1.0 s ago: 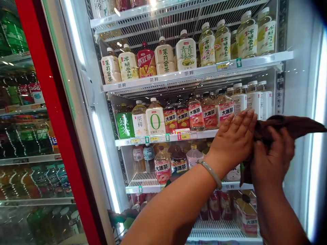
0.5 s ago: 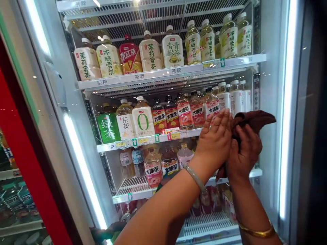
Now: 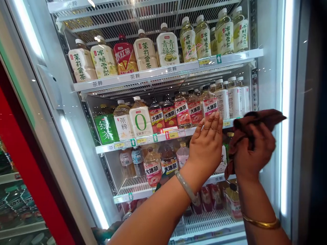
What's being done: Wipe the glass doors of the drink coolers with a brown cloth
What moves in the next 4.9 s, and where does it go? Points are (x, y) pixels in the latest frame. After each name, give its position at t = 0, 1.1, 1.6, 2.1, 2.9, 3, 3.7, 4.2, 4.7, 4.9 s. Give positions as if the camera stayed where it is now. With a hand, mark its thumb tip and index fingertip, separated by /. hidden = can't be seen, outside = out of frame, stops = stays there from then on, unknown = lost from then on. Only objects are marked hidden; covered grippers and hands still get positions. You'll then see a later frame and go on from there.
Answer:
brown cloth: (253, 127) (227, 127) (202, 132) (175, 138) (174, 142) (151, 150) (158, 153) (153, 153) (136, 162) (135, 163)
left hand: (216, 139)/(222, 118) (201, 146)/(193, 123) (186, 157)/(172, 133) (177, 168)/(160, 143) (139, 170)/(128, 147) (138, 171)/(128, 148) (137, 175)/(123, 153) (128, 184)/(114, 157) (151, 199)/(137, 169) (146, 183)/(142, 164)
right hand: (238, 137)/(247, 125) (210, 142)/(216, 131) unknown

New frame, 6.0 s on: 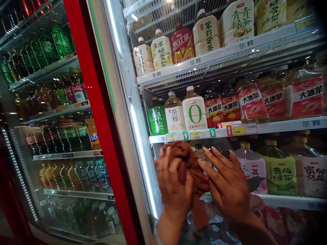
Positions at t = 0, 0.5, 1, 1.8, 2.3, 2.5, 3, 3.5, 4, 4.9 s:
brown cloth: (187, 167) (184, 168) (173, 167) (160, 170) (151, 175) (173, 176) (174, 180) (181, 183) (202, 177) (232, 173)
left hand: (182, 169)/(180, 157) (183, 169)/(177, 161) (175, 169)/(169, 159) (166, 172)/(160, 158) (156, 175)/(147, 161) (180, 192)/(181, 176) (183, 197)/(182, 182) (190, 198)/(188, 184) (213, 195)/(214, 182) (269, 218)/(258, 184)
right hand: (211, 173)/(200, 163) (211, 173)/(199, 164) (202, 170)/(193, 161) (198, 169)/(191, 160) (198, 169)/(190, 160) (197, 171)/(189, 162) (190, 177)/(182, 166) (191, 180)/(182, 169) (224, 174)/(216, 162) (257, 184)/(247, 167)

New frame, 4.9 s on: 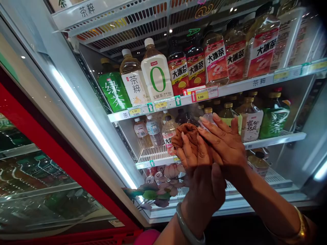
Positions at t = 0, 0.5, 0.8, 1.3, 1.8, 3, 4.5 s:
brown cloth: (188, 138) (211, 139) (208, 132) (236, 139) hidden (267, 132) (307, 120)
right hand: (208, 143)/(200, 130) (215, 152)/(215, 139) (216, 150)/(210, 141) (231, 151)/(222, 146) unknown

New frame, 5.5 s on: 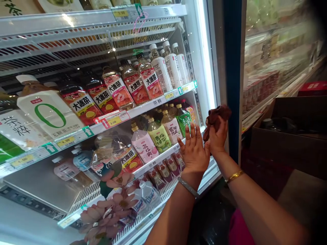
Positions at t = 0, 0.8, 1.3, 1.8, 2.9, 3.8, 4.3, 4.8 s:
brown cloth: (217, 118) (214, 126) (212, 136) (200, 134) (163, 168) hidden hidden (99, 216)
left hand: (206, 140)/(196, 125) (200, 154)/(192, 139) (185, 166)/(174, 152) (180, 168)/(166, 153) (156, 186)/(136, 175) (136, 196)/(113, 185) (109, 227)/(89, 213) outside
right hand: (210, 125)/(215, 115) (205, 135)/(211, 124) (201, 142)/(208, 128) (193, 148)/(197, 133) (167, 183)/(157, 185) unknown

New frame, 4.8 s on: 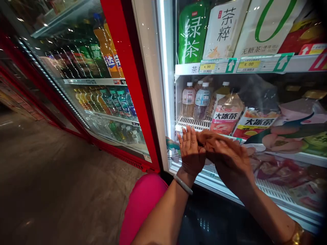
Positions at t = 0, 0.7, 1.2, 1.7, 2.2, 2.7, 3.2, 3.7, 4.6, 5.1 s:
brown cloth: (217, 142) (197, 141) (208, 151) (239, 166) (277, 171) (291, 175) (294, 179) (314, 181) outside outside
left hand: (204, 147)/(192, 129) (179, 146)/(174, 132) (198, 162)/(195, 149) (228, 175)/(227, 160) (263, 178)/(264, 160) (271, 179)/(294, 170) (260, 178)/(288, 168) (288, 197)/(311, 182) (292, 197)/(309, 179) (294, 198)/(309, 179)
right hand: (224, 161)/(213, 150) (203, 153)/(194, 144) (218, 164)/(206, 158) (253, 181)/(237, 176) (271, 184)/(267, 166) (276, 190)/(280, 179) (268, 177)/(280, 171) (286, 182)/(308, 175) (308, 192)/outside outside

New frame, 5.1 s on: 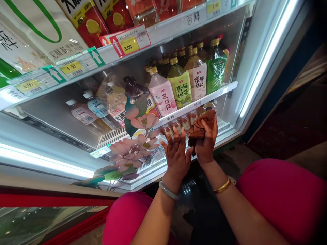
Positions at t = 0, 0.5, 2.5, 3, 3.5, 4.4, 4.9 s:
brown cloth: (201, 127) (206, 129) (191, 125) (182, 127) (167, 126) (124, 123) (82, 140)
left hand: (188, 147)/(182, 131) (194, 148)/(189, 131) (191, 152)/(180, 131) (165, 156)/(151, 136) (150, 158)/(132, 142) (121, 154)/(92, 135) (37, 161)/outside
right hand: (198, 134)/(200, 121) (203, 133)/(211, 120) (189, 138)/(187, 127) (180, 137)/(179, 125) unknown

